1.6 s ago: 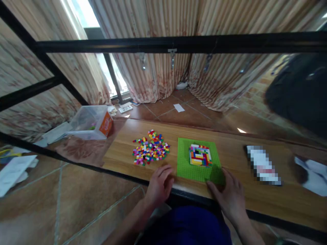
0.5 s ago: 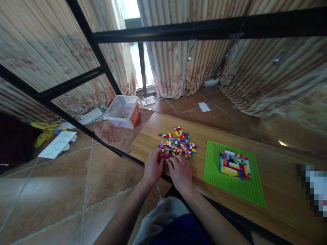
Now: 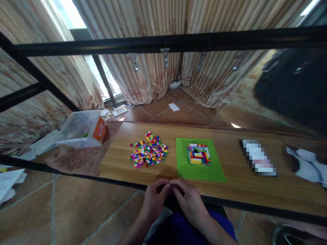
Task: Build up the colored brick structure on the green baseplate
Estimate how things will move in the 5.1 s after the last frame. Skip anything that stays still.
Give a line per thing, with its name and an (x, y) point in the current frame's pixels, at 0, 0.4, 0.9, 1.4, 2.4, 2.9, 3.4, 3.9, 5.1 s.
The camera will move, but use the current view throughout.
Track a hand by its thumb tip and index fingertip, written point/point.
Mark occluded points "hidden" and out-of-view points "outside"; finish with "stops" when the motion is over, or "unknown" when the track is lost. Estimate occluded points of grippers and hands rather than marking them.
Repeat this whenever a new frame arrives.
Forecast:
small green brick: hidden (188, 176) (197, 172) (215, 147) (205, 144) (205, 145) (203, 144) hidden hidden
small pale brick: hidden hidden hidden (177, 163) (176, 163) (177, 164) (177, 164) (177, 164) (208, 146)
left hand: (173, 185)/(174, 187) (189, 179)/(191, 178) (196, 175)/(197, 174) (178, 165)/(179, 164) (177, 165)/(179, 164) (177, 166)/(179, 165) (177, 166)/(179, 164) (177, 166)/(178, 162) (178, 169)/(181, 163)
right hand: (172, 186)/(166, 187) (191, 179)/(186, 175) (200, 175)/(196, 173) (219, 148)/(214, 148) (207, 145)/(204, 147) (206, 145)/(203, 148) (206, 147)/(202, 146) (185, 166)/(180, 164) (210, 146)/(208, 147)

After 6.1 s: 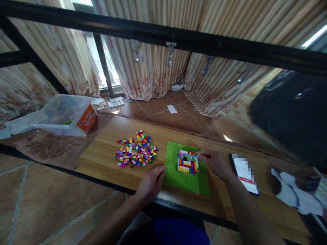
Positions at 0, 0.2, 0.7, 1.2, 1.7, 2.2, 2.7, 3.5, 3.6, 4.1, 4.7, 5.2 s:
pile of loose colored bricks: (137, 150) (137, 150) (137, 150) (137, 150) (139, 155) (138, 158) (142, 157) (139, 156) stops
small blue brick: hidden hidden hidden hidden hidden (147, 138) (149, 140) (147, 144) (148, 147) (196, 162) (202, 161) (199, 158)
left hand: (164, 174)/(168, 170) (164, 175)/(168, 170) (164, 175)/(168, 171) (153, 175)/(157, 169) (125, 146)/(120, 139) (129, 150)/(130, 141) (126, 148)/(127, 142) (124, 147)/(127, 142) stops
right hand: (197, 156)/(195, 155) (196, 155)/(194, 155) (201, 156)/(199, 150) (159, 144)/(158, 141) (136, 136)/(135, 135) (138, 144)/(134, 145) (150, 138)/(147, 139) (146, 145)/(144, 146) (148, 147)/(146, 148) (196, 165)/(197, 164) (202, 163)/(201, 161) (200, 159)/(200, 158)

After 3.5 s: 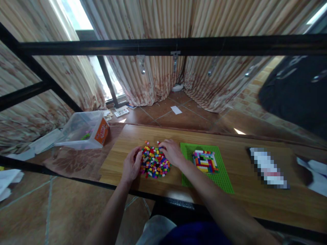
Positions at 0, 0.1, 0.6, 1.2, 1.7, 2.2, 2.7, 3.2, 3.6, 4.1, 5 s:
small blue brick: (160, 148) (163, 150) (214, 160) (219, 158) (216, 155) (214, 154) (214, 154) (214, 154) (213, 153) hidden hidden
right hand: (160, 149)/(158, 150) (163, 151)/(161, 152) (215, 163)/(214, 162) (220, 160)/(218, 158) (217, 157)/(216, 155) (214, 156)/(214, 156) (215, 156)/(213, 156) (213, 155)/(213, 155) (218, 160)/(219, 157) (182, 168)/(177, 168) (183, 164)/(178, 164)

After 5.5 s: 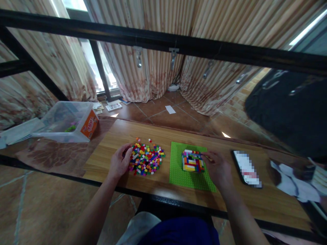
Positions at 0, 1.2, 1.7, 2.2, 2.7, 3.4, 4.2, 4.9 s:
small white brick: (150, 140) (150, 140) (150, 140) (150, 140) (150, 140) (160, 155) (163, 161) (168, 158)
right hand: (203, 155)/(201, 155) (199, 156)/(200, 151) (199, 155)/(200, 152) (207, 149)/(206, 147) (152, 141)/(151, 141) (161, 156)/(159, 157) (163, 161)/(161, 160) (167, 160)/(166, 158)

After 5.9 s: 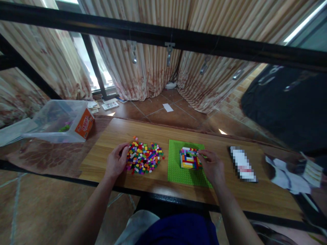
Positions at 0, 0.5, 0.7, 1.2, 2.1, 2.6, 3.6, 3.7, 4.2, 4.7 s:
small red brick: (163, 158) (163, 158) (163, 158) (163, 158) (162, 158) (191, 154) (197, 153) stops
right hand: (198, 154)/(197, 153) (197, 154)/(199, 151) (197, 154)/(199, 151) (198, 154)/(200, 151) (165, 159)/(161, 161) (194, 155)/(191, 155) (196, 152)/(198, 149) (197, 151)/(198, 149) (196, 149)/(196, 148) (195, 149)/(195, 148)

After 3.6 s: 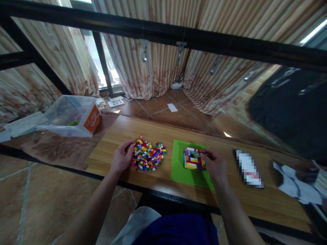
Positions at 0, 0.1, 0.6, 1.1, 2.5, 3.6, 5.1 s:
small dark brick: hidden hidden hidden hidden (165, 150) (200, 154) (200, 152)
right hand: (200, 153)/(202, 150) (202, 152)/(203, 150) (200, 150)/(200, 149) (200, 150)/(199, 149) (168, 152)/(164, 154) (201, 155)/(200, 155) (200, 152)/(199, 150)

